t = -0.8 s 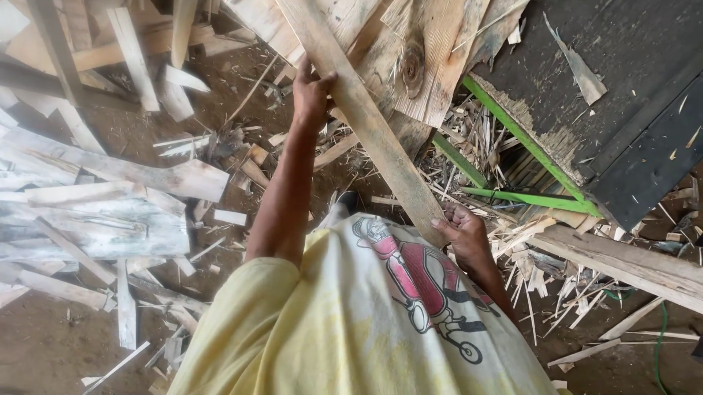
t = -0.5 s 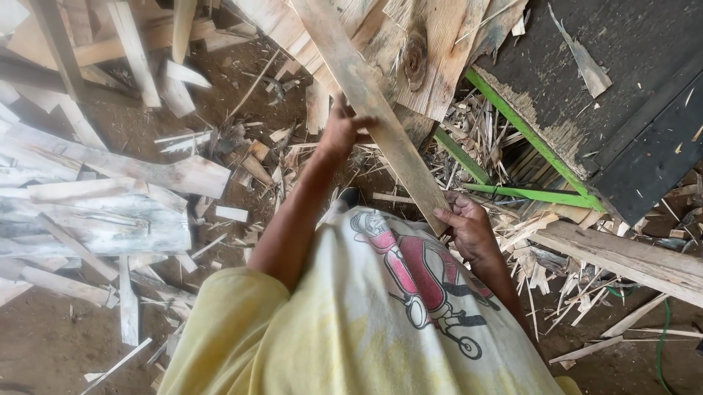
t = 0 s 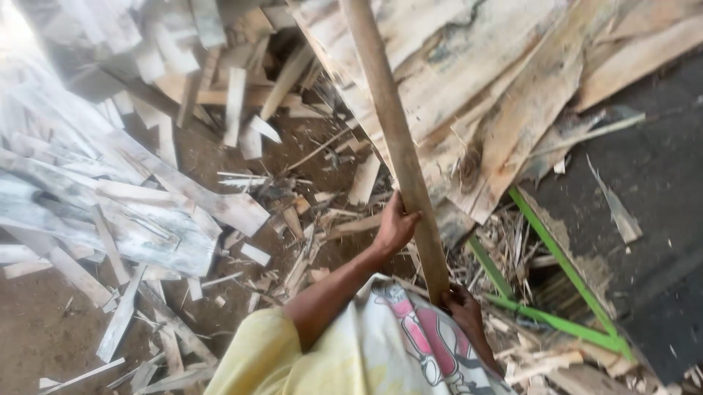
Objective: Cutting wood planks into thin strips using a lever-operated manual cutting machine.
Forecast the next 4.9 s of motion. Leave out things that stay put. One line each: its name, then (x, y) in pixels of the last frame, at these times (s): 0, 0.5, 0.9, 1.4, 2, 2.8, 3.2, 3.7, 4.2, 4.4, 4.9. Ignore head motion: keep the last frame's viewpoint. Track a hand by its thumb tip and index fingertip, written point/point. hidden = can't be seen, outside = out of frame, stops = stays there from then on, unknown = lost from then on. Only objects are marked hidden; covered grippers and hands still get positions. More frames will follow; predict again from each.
wide wood plank with dark knot: (525, 110) (525, 110) (525, 110) (574, 102) (605, 96) outside outside outside outside outside outside
left hand: (420, 206)/(412, 183) (354, 170)/(336, 153) (382, 217)/(379, 224) (431, 180)/(427, 158) (499, 189)/(508, 173) (519, 259)/(522, 246) (548, 329)/(548, 312) (502, 359)/(504, 346) (511, 363)/(509, 338) (536, 357)/(531, 320) (544, 351)/(544, 314)
right hand: (444, 293)/(447, 282) (373, 225)/(376, 207) (398, 306)/(396, 297) (450, 228)/(466, 221) (455, 223)/(482, 213) (499, 319)/(516, 314) (515, 376)/(524, 361) outside outside outside outside

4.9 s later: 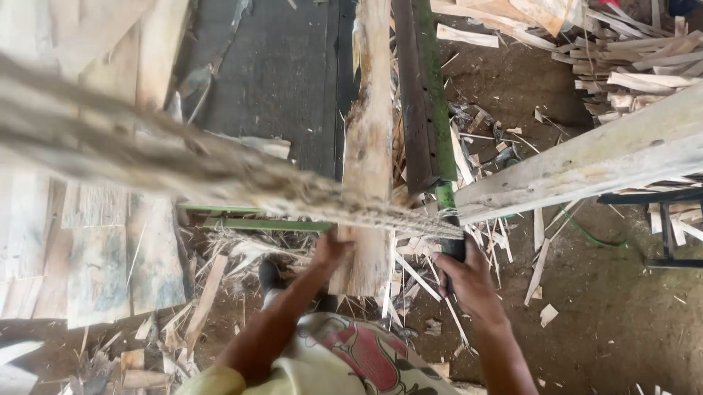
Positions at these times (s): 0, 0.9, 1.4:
green cutter lever with blade and black handle: (427, 112) (413, 120) (422, 121)
left hand: (354, 241)/(333, 218) (357, 228)/(344, 206) (359, 229)/(344, 212)
right hand: (434, 254)/(441, 244) (416, 253)/(434, 229) (430, 261)/(440, 236)

